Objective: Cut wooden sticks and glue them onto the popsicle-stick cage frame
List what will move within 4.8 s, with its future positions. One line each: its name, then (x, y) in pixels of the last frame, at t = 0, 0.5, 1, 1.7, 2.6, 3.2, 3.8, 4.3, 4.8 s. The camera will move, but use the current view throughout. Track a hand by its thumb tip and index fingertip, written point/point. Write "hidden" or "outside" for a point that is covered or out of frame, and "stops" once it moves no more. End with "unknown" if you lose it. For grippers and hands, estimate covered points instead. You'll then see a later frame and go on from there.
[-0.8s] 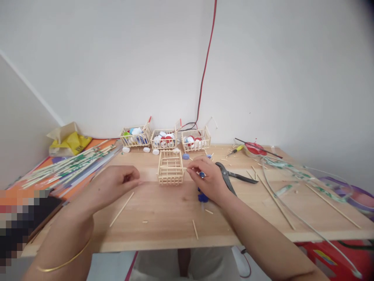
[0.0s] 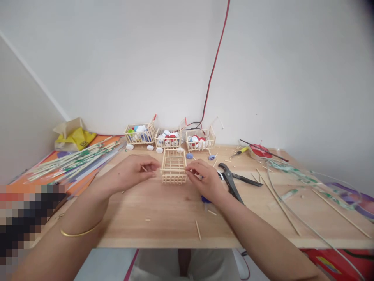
blue hot glue gun: (206, 198) (206, 198) (206, 198) (206, 198) (217, 196) (221, 171) (217, 177) stops
thin wooden stick: (173, 169) (172, 171) (174, 172) (177, 172) (177, 164) (172, 156) (170, 154) stops
thin wooden stick: (144, 169) hidden hidden hidden hidden (161, 171) (160, 169) stops
left hand: (153, 172)/(158, 170) (160, 171)/(163, 172) (162, 172)/(163, 175) (164, 173)/(165, 176) (164, 169)/(164, 171) (161, 160)/(158, 167) stops
right hand: (189, 172)/(186, 173) (189, 174)/(185, 174) (189, 174)/(186, 171) (199, 167)/(196, 166) (226, 209)/(219, 197) (211, 183)/(217, 185) (208, 188)/(216, 188) (208, 187)/(212, 188) (208, 186)/(212, 187)

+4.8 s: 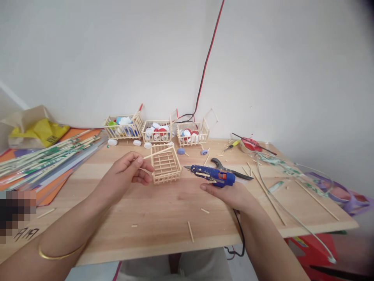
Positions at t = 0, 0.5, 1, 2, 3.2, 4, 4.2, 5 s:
blue hot glue gun: (213, 176) (214, 171) (217, 174) (181, 187) (197, 207) (203, 176) stops
thin wooden stick: (158, 151) (159, 153) (154, 148) (150, 145) (150, 147) (168, 165) (172, 171) (179, 178)
thin wooden stick: (145, 170) (145, 171) hidden hidden hidden hidden hidden (121, 182)
left hand: (148, 159)/(143, 165) (149, 158)/(144, 166) (142, 154)/(141, 162) (137, 153)/(138, 162) (137, 154)/(139, 163) (149, 172)/(149, 177) (153, 180)/(155, 182) (170, 190)/(167, 198)
right hand: (201, 185)/(206, 185) (202, 181)/(206, 180) (197, 183)/(207, 187) (170, 196)/(181, 196) (194, 220)/(200, 210) (194, 162)/(190, 158) (191, 167)/(188, 169) (198, 167)/(197, 167)

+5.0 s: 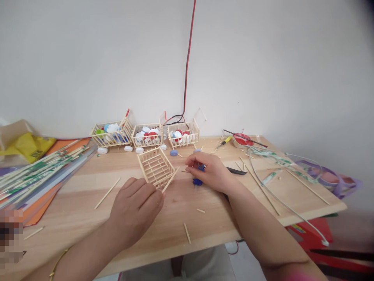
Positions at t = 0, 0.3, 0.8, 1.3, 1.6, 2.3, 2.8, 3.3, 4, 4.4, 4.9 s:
thin wooden stick: (170, 181) (169, 180) (166, 179) (165, 180) (164, 178) (163, 177) (162, 174) (162, 176) stops
left hand: (162, 194)/(159, 204) (161, 194)/(158, 203) (155, 193)/(153, 200) (153, 193)/(151, 199) (150, 189)/(149, 195) (149, 186)/(146, 190) (141, 184)/(144, 187) (146, 186)/(147, 186) stops
right hand: (189, 169)/(188, 169) (188, 168)/(189, 169) (186, 166)/(183, 166) (181, 168)/(176, 169) stops

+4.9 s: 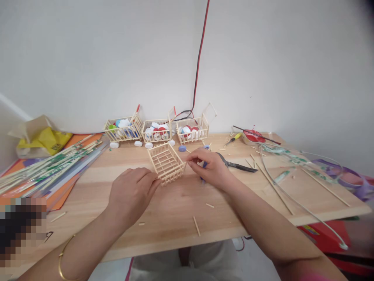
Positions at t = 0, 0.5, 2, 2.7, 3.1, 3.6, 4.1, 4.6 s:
left hand: (160, 179)/(155, 179) (157, 182)/(156, 174) (157, 181)/(156, 184) (157, 183)/(156, 188) stops
right hand: (192, 163)/(186, 162) (189, 167)/(185, 160) (185, 174)/(180, 167) stops

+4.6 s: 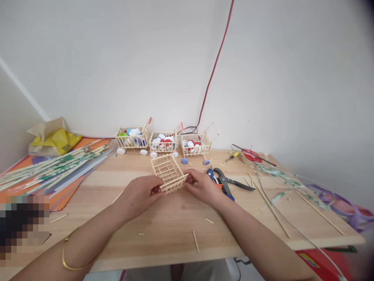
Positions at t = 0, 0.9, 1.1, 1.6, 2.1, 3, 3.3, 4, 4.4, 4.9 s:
thin wooden stick: (117, 197) hidden hidden hidden hidden hidden hidden (124, 191) (140, 173) (140, 167)
left hand: (159, 193)/(157, 195) (162, 194)/(159, 194) (163, 193)/(164, 191) (162, 187)/(163, 192) (162, 187)/(163, 193) (163, 188)/(162, 195) (163, 191)/(163, 195) (133, 178)/(124, 184) (136, 177)/(132, 183) (141, 166)/(138, 170)
right hand: (188, 184)/(181, 178) (188, 184)/(181, 176) (188, 184)/(181, 175) (189, 184)/(181, 176) (188, 184)/(181, 176) (188, 184)/(181, 176) (187, 184)/(181, 177) (189, 180)/(186, 174) (191, 178)/(189, 178) (222, 157)/(216, 154)

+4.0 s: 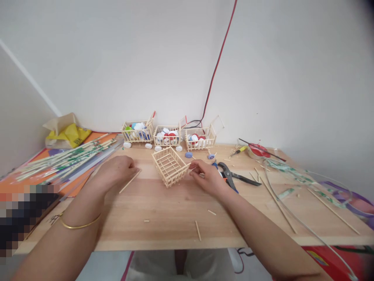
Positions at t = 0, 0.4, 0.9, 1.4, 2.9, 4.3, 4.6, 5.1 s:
thin wooden stick: (130, 182) (145, 165) (146, 159) (148, 161) (160, 177) (165, 166) (160, 161) (157, 160)
short wooden stick piece: hidden hidden (215, 157) (217, 159) (174, 178) hidden hidden hidden
left hand: (138, 170)/(130, 176) (141, 169)/(138, 175) (145, 159)/(143, 163) (150, 161)/(150, 163) (168, 183)/(169, 178) (159, 168)/(166, 163) (159, 162)/(161, 157) (158, 162)/(156, 160)
right hand: (193, 173)/(189, 167) (195, 171)/(192, 171) (227, 151)/(220, 148) (215, 155)/(214, 154) (179, 179)/(175, 179) (181, 185)/(179, 183) (184, 180)/(182, 179) (181, 183)/(180, 182)

